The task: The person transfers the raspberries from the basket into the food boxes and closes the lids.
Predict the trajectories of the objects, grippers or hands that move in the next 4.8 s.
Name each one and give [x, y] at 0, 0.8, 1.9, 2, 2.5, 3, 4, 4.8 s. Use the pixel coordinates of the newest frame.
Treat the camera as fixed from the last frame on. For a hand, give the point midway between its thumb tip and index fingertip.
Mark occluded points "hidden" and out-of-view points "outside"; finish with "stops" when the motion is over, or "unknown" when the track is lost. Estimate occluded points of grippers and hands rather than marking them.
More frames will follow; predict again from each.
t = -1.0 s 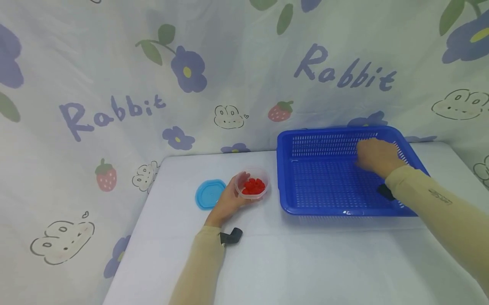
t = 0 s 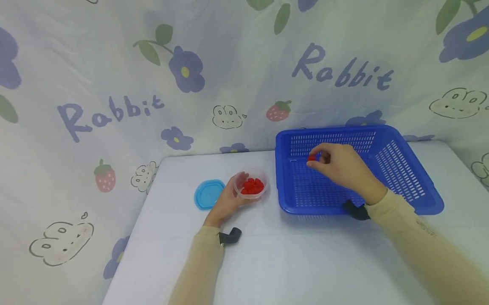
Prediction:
red raspberry: [312, 158] [273, 173] [244, 177] [244, 179] [245, 181] [247, 183] hidden hidden
left hand: [241, 186] [241, 185] [240, 186] [239, 186] [239, 185] [239, 186] [228, 186] [184, 180]
right hand: [302, 162] [263, 176] [234, 179] [235, 180] [236, 183] [237, 183] [232, 181] [211, 199]

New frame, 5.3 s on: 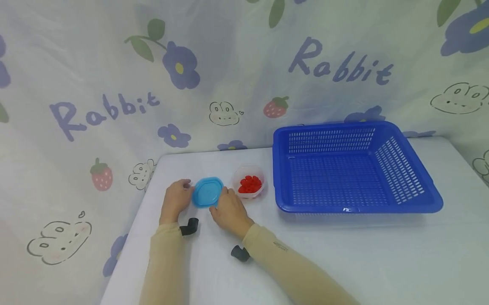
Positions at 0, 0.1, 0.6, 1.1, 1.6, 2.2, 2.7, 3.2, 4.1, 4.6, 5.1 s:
light blue plastic lid: [208, 192] [208, 192] [207, 192] [204, 192] [198, 191] [206, 185] [217, 182] [228, 179] [244, 178] [247, 178] [248, 178]
left hand: [181, 184] [181, 185] [183, 188] [180, 188] [175, 185] [180, 179] [191, 175] [204, 171] [219, 171] [223, 169] [225, 171]
right hand: [208, 200] [208, 200] [210, 196] [206, 197] [201, 195] [209, 186] [222, 180] [235, 178] [249, 174] [254, 174] [255, 174]

